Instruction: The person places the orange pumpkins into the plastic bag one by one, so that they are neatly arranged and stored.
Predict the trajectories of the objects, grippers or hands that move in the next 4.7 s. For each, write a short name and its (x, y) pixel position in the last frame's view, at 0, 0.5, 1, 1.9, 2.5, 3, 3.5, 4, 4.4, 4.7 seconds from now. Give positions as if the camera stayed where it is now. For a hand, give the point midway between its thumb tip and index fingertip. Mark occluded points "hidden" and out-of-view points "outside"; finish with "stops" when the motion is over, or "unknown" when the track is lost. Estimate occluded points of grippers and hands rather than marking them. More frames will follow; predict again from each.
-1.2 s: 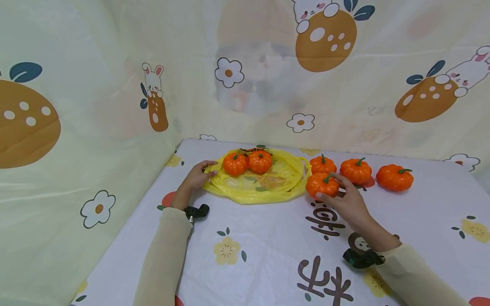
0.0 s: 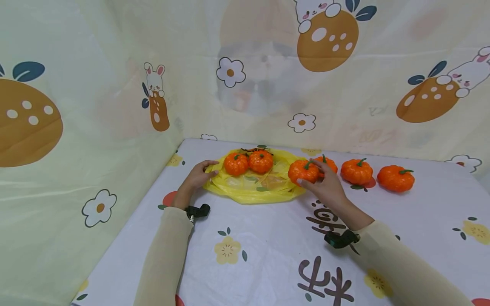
orange toy pumpkin: (303, 173) (295, 165) (289, 159) (287, 160) (286, 160) (284, 161) (283, 161) (283, 161) (284, 163) (285, 165)
right hand: (311, 169) (304, 162) (298, 157) (295, 157) stops

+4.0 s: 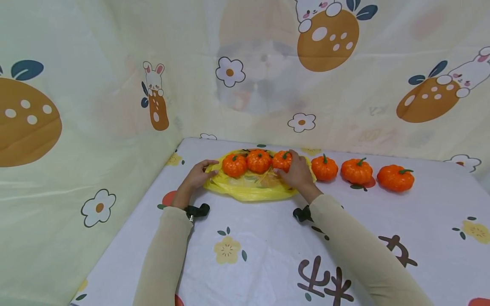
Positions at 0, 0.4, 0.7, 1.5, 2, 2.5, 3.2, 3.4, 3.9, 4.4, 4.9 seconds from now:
right hand: (291, 160) (292, 159) (294, 159) (314, 168) (323, 170) (363, 167) (412, 176) (413, 177) (408, 175) (404, 173) (404, 174)

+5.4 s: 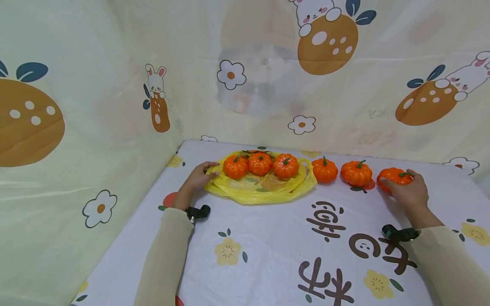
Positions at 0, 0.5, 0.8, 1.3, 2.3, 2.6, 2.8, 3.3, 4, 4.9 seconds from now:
orange toy pumpkin: (395, 179) (397, 183) (395, 186) (392, 191) (358, 196) (349, 198) (341, 199) (324, 199) (303, 193) (263, 181)

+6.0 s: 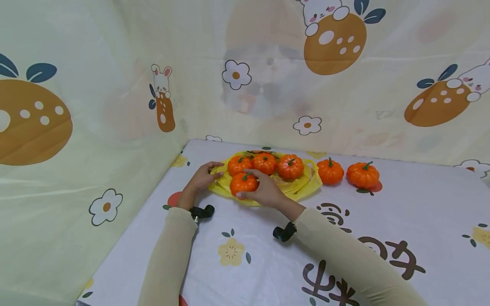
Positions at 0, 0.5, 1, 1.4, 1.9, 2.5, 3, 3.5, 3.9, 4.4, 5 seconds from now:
right hand: (249, 181) (249, 179) (250, 179) (249, 181) (248, 181) (248, 180) (250, 179) (266, 177) (285, 178) (307, 171) (357, 155)

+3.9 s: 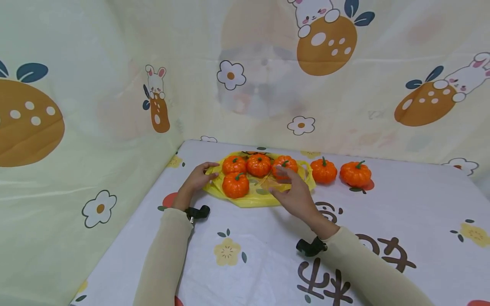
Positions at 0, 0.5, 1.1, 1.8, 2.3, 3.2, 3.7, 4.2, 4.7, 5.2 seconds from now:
orange toy pumpkin: (355, 174) (355, 174) (355, 174) (355, 174) (356, 173) (356, 172) (357, 172) (357, 170) (354, 165) (349, 163)
right hand: (279, 177) (301, 170) (349, 154) (369, 168) (365, 170) (366, 170) (367, 169) (365, 168) (362, 163) (357, 160)

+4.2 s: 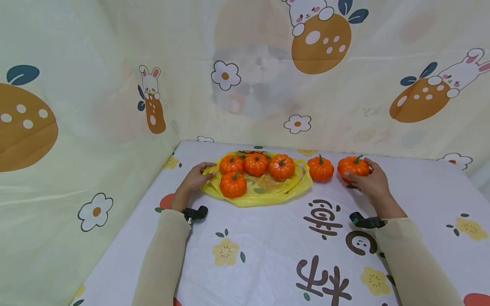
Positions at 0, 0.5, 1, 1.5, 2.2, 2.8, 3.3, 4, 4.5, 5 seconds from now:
orange toy pumpkin: (353, 168) (350, 163) (345, 161) (337, 159) (323, 161) (309, 165) (287, 174) (272, 177) (267, 178) (262, 179)
right hand: (362, 166) (359, 161) (354, 158) (346, 156) (331, 157) (316, 162) (295, 172) (281, 174) (276, 174) (272, 176)

